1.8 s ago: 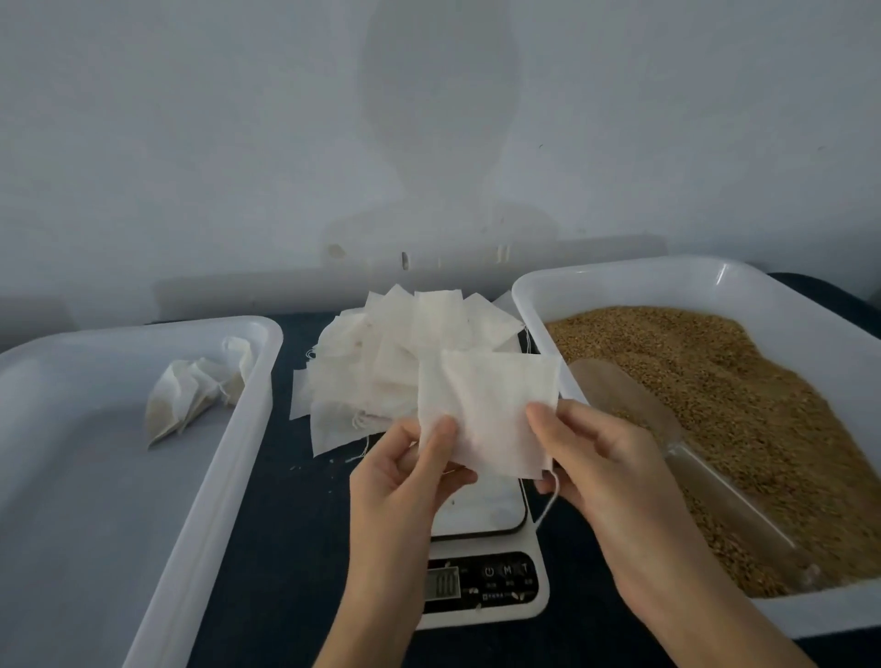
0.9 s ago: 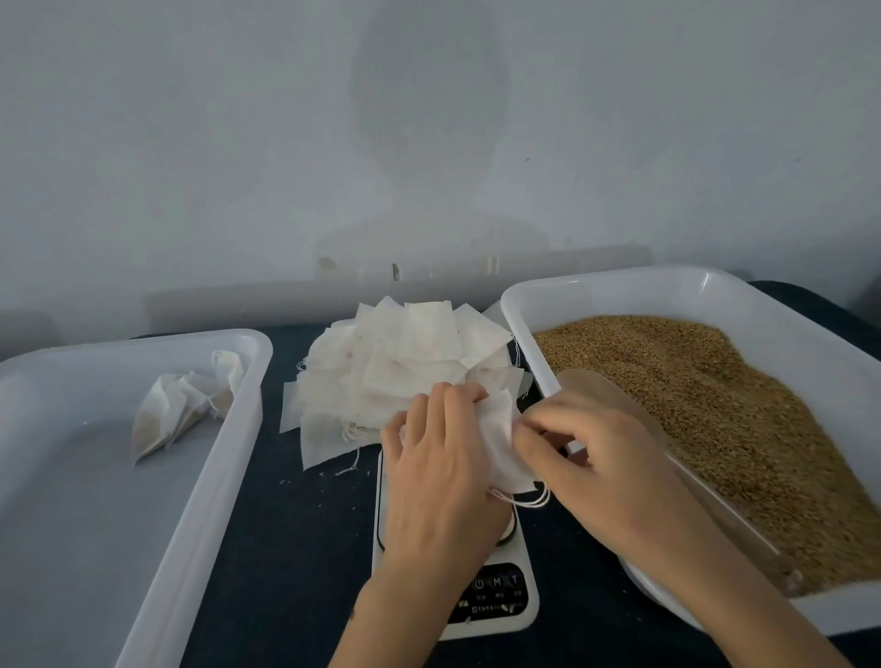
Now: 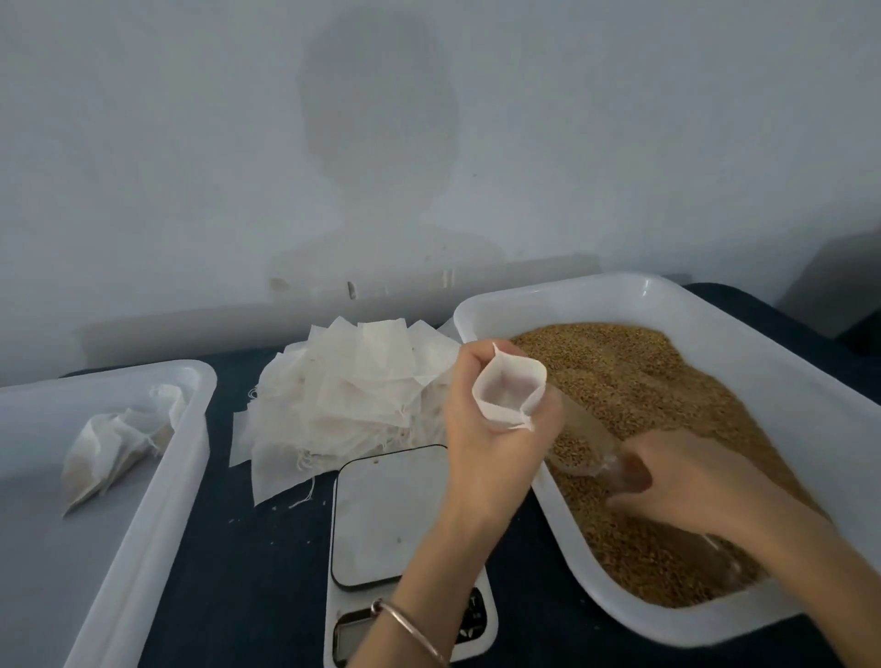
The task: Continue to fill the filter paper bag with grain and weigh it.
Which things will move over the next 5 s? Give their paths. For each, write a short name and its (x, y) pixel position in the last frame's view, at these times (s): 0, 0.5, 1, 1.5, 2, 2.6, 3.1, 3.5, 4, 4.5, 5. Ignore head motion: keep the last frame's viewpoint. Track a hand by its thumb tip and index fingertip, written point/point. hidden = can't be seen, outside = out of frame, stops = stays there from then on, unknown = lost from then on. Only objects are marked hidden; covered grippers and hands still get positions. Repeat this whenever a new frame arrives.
white filter paper bag: (508, 393) (469, 445) (493, 456) (470, 446) (494, 455) (490, 463) (478, 466) (455, 460) (362, 462) (391, 461) (427, 490)
clear plastic scoop: (613, 466) (629, 457) (573, 423) (605, 402) (638, 420) (600, 407) (591, 412) (588, 419) (559, 391) (569, 405) (567, 407)
left hand: (558, 398)/(528, 371) (492, 462)/(479, 422) (521, 475)/(504, 433) (499, 461)/(479, 417) (520, 471)/(502, 426) (515, 483)/(497, 433) (507, 479)/(491, 444) (488, 467)/(477, 435) (391, 444)/(368, 399) (424, 455)/(383, 394) (232, 418)/(256, 395)
right hand: (597, 502)/(612, 485) (652, 453)/(647, 466) (577, 437)/(579, 438) (631, 450)/(616, 435) (681, 448)/(618, 405) (634, 421)/(602, 412) (629, 422)/(600, 413) (633, 435)/(599, 424) (569, 428)/(561, 426) (583, 442)/(574, 421) (578, 445)/(574, 441)

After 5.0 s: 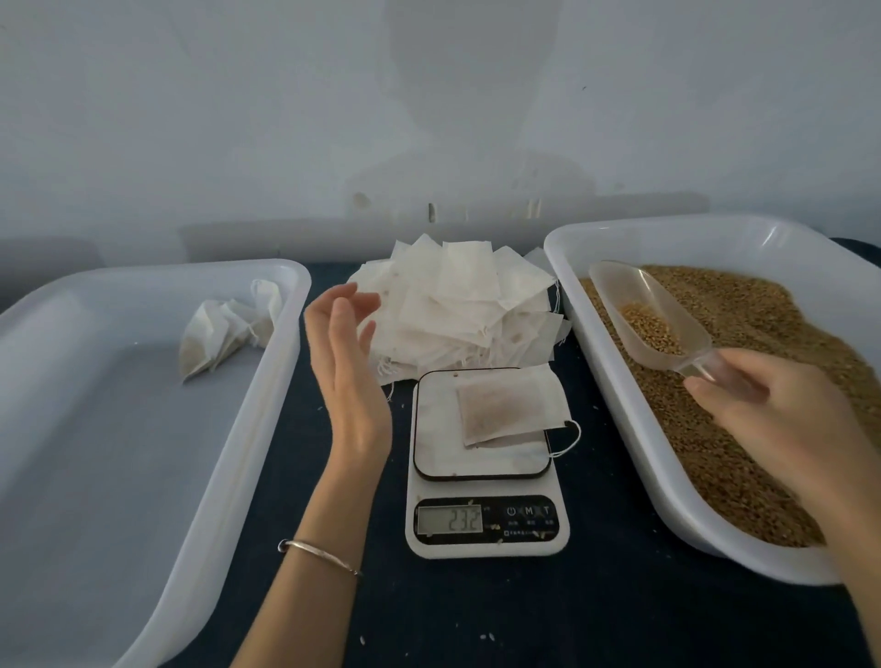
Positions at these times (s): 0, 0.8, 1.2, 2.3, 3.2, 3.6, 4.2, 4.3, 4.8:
white filter paper bag: (509, 405) (539, 413) (477, 379) (471, 393) (475, 395) (478, 392) (505, 397) stops
clear plastic scoop: (677, 340) (682, 338) (644, 327) (608, 331) (607, 326) (632, 330) (687, 340) (688, 339) (683, 345)
left hand: (343, 304)/(362, 288) (582, 364)/(573, 370) (477, 338)/(464, 352) (463, 338)/(462, 350) (470, 341)/(468, 351) (469, 339)/(471, 346) (382, 323)/(398, 327) (355, 331)/(376, 336) (334, 333)/(353, 338)
right hand: (681, 382)/(679, 376) (686, 378)/(681, 364) (677, 351)/(646, 324) (633, 324)/(600, 306) (636, 324)/(623, 315) (651, 347)/(622, 314) (693, 370)/(701, 354) (695, 370)/(702, 356) (686, 375)/(690, 368)

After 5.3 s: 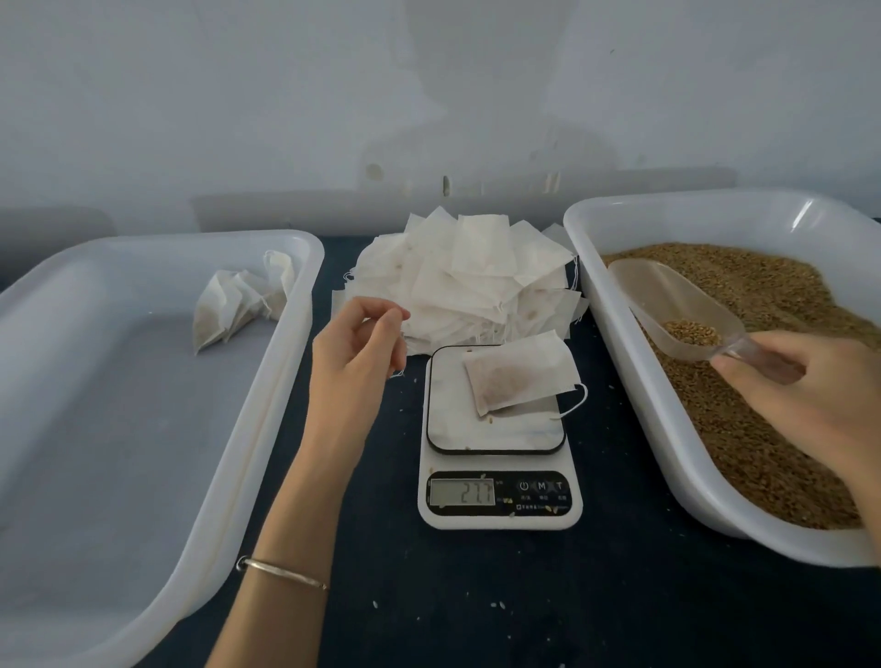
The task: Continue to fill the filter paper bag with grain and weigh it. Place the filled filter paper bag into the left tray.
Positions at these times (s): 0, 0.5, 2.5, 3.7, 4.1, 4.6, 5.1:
white filter paper bag: (520, 373) (520, 373) hidden (223, 317) stops
white filter paper bag: (483, 245) (483, 245) (483, 245) (486, 218) (518, 222) (511, 360) (522, 396)
clear plastic scoop: (702, 329) (698, 330) (717, 363) stops
left hand: (392, 314)/(408, 321) (540, 364)/(512, 317) unknown

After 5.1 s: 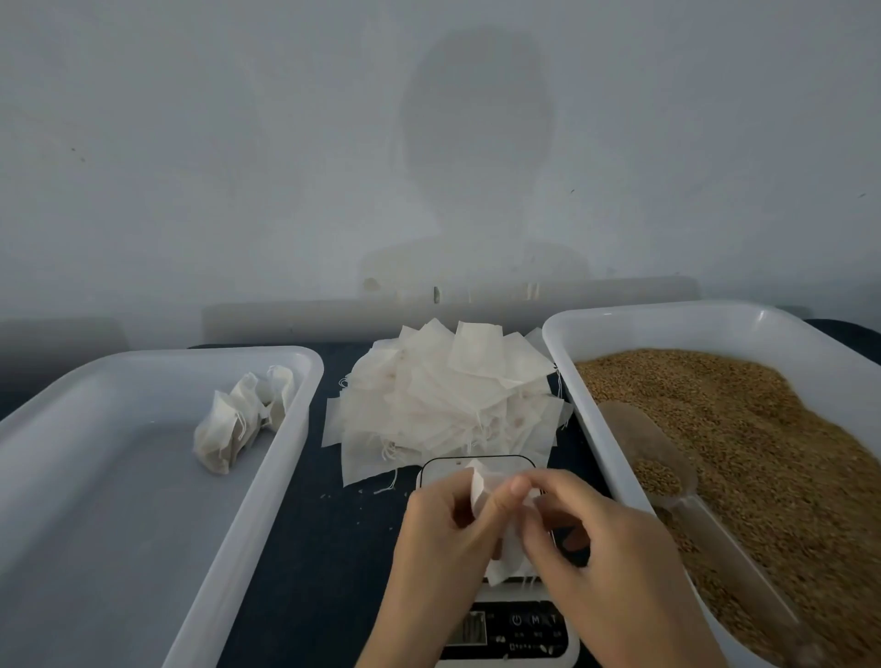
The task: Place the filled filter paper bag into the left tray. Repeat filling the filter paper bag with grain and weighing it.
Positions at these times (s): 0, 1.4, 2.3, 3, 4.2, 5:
white filter paper bag: (505, 526) (543, 539) (661, 453) (667, 448) (597, 459) (614, 478)
clear plastic scoop: (680, 496) (680, 496) (807, 436) (794, 454) (818, 464) (796, 448)
left hand: (538, 484)/(528, 524) (561, 558)/(560, 506) (726, 463)/(714, 441) (723, 464)/(709, 442) (626, 472)/(607, 428) (638, 488)/(621, 447)
right hand: (500, 510)/(488, 483) (525, 515)/(545, 602) (834, 441)/(843, 447) (796, 491)/(807, 476) outside/(816, 432) (867, 469)/(761, 412)

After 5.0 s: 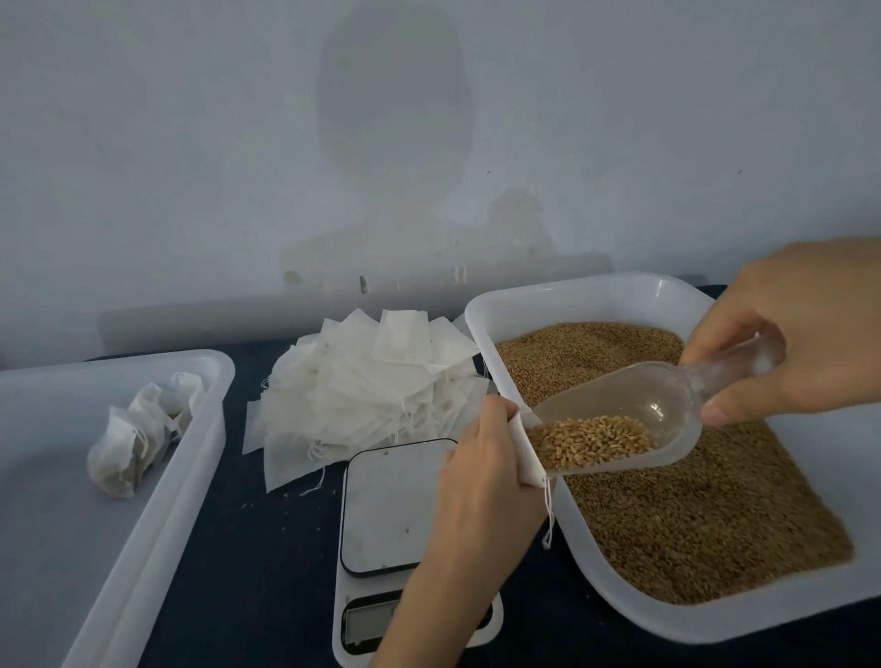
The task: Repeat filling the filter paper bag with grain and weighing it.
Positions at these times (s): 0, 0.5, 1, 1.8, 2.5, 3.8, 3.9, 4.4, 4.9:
white filter paper bag: (527, 449) (518, 448) (512, 449) (402, 453) (424, 478) (451, 468) (461, 473) (410, 456) (409, 465)
clear plastic scoop: (658, 404) (660, 400) (663, 399) (581, 400) (586, 410) (616, 444) (632, 431) (559, 417) (513, 418)
left hand: (547, 456)/(530, 419) (542, 457)/(529, 433) (539, 453)/(524, 436) (418, 455)/(421, 394) (352, 412)/(355, 385) (480, 422)/(483, 419) (490, 434)/(472, 438) (394, 416)/(396, 412) (391, 412)/(398, 412)
right hand: (705, 417)/(629, 373) (715, 412)/(634, 364) (715, 412)/(638, 363) (583, 422)/(590, 436) (591, 436)/(602, 437) (620, 470)/(635, 487) (634, 462)/(650, 474) (567, 430)/(566, 436) (522, 429)/(514, 415)

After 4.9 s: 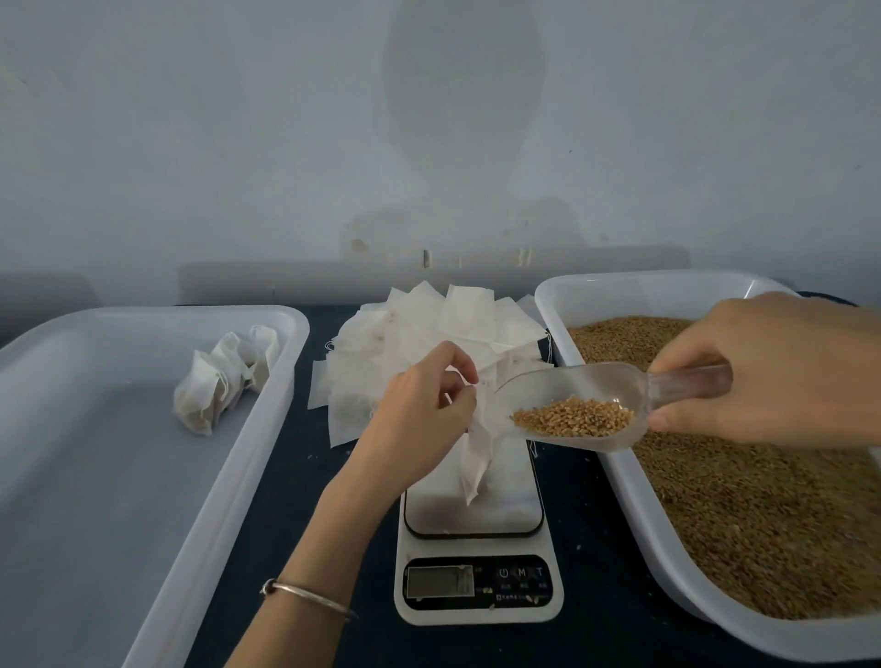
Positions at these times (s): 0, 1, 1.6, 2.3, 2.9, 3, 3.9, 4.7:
white filter paper bag: (478, 438) (479, 443) (480, 443) (480, 443) (480, 445) (480, 443) (524, 466) (524, 466)
clear plastic scoop: (614, 401) (614, 392) (617, 392) (613, 393) (614, 396) (625, 393) (693, 404) (668, 435)
left hand: (467, 384)/(477, 383) (471, 390)/(480, 390) (473, 390)/(480, 389) (472, 389)/(482, 389) (472, 393)/(480, 392) (467, 391)/(477, 391) (311, 437)/(335, 444) (603, 507)/(594, 425)
right hand: (631, 412)/(613, 399) (640, 403)/(612, 371) (649, 403)/(612, 373) (641, 412)/(620, 389) (628, 412)/(640, 406) (645, 418)/(641, 411) (692, 433)/(698, 427) (679, 434)/(669, 400)

